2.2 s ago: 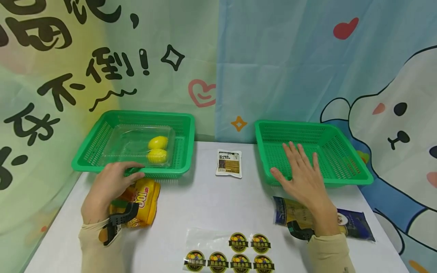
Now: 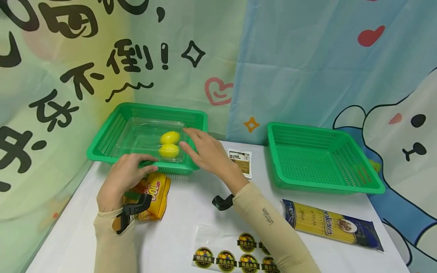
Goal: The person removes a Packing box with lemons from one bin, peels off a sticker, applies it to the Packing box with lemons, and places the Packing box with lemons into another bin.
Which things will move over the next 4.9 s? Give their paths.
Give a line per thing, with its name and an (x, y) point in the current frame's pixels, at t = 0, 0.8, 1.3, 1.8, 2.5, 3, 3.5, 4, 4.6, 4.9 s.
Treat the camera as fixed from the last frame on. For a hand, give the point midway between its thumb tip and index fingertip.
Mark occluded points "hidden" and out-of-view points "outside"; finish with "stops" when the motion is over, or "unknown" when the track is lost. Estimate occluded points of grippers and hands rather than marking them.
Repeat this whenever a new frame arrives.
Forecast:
clear plastic box with lemons: (152, 140) (152, 140) (152, 140) (152, 139) (151, 138) (150, 131) (149, 128) (149, 125) (161, 124) (170, 123)
right hand: (188, 137) (185, 135) (183, 133) (184, 135) (186, 134) (189, 128) (190, 125) (194, 121) (209, 121) (220, 121)

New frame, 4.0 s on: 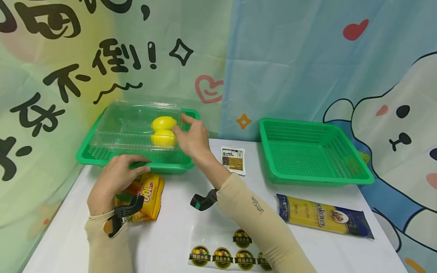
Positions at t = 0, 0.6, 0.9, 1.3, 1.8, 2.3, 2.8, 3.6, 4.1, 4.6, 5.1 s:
clear plastic box with lemons: (139, 126) (151, 124) (160, 123) (176, 124) (197, 125) (216, 129) (228, 138) (237, 155) (242, 160) (240, 168) (239, 177)
left hand: (158, 165) (159, 165) (159, 165) (159, 165) (159, 166) (159, 166) (160, 164) (191, 139) (210, 150) (211, 160) (213, 173)
right hand: (185, 120) (200, 120) (210, 119) (225, 120) (244, 123) (261, 128) (272, 136) (281, 153) (284, 158) (281, 165) (278, 175)

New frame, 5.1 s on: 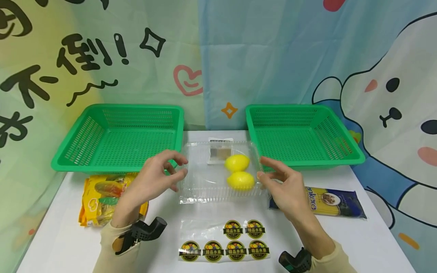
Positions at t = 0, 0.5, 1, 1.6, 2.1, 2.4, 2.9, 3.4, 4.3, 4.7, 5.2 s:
clear plastic box with lemons: (221, 171) (221, 175) (220, 177) (219, 181) stops
left hand: (194, 168) (195, 173) (195, 175) (194, 178) (195, 180) (195, 180) (195, 178) (225, 235) (226, 229) stops
right hand: (263, 165) (262, 169) (260, 171) (257, 176) (257, 179) (256, 180) (255, 180) (238, 224) stops

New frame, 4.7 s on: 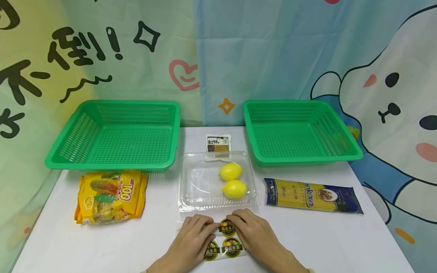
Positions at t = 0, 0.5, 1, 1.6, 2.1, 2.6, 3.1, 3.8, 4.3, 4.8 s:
round black and gold sticker: (227, 227) (227, 229) (228, 229) (229, 227) (223, 185) (222, 178) (216, 174) stops
left hand: (224, 226) (223, 226) (223, 227) (224, 224) (223, 180) (220, 174) (215, 171) (214, 171) (214, 171) (213, 178)
right hand: (234, 219) (234, 221) (235, 223) (240, 219) (235, 182) (234, 175) (229, 170) (227, 171) (228, 172) (225, 176)

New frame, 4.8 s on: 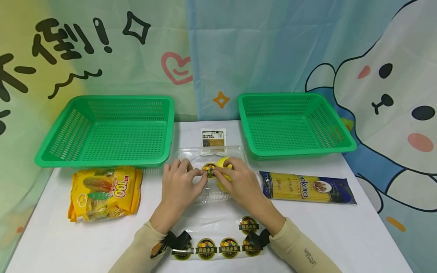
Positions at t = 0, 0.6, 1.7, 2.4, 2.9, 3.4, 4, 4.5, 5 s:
clear plastic box with lemons: (212, 174) (212, 174) (212, 174) (213, 172) (211, 168) (214, 166) (214, 156) (217, 146) (223, 139)
round black and gold sticker: (210, 170) (211, 169) (211, 169) (210, 167) (207, 163) (210, 160) (209, 150) (213, 140) (219, 133)
left hand: (209, 173) (202, 171) (202, 182) (199, 186) (197, 185) (197, 183) (197, 174) (200, 164) (207, 157)
right hand: (221, 171) (228, 167) (295, 149) stops

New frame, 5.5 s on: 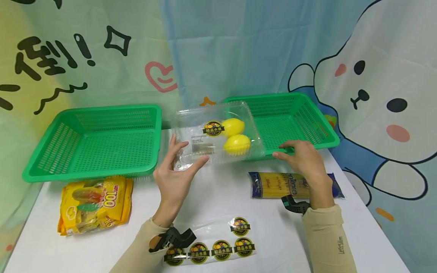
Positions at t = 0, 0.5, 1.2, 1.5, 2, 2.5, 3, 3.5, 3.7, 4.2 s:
clear plastic box with lemons: (216, 135) (223, 128) (236, 119) (244, 117) (255, 114) (262, 113) (269, 114) (274, 114) stops
round black and gold sticker: (213, 129) (219, 122) (233, 114) (241, 111) (252, 107) (259, 107) (267, 108) (271, 109) stops
left hand: (203, 151) (209, 144) (224, 133) (232, 130) (245, 126) (253, 123) (260, 123) (266, 123) (267, 123) (270, 123)

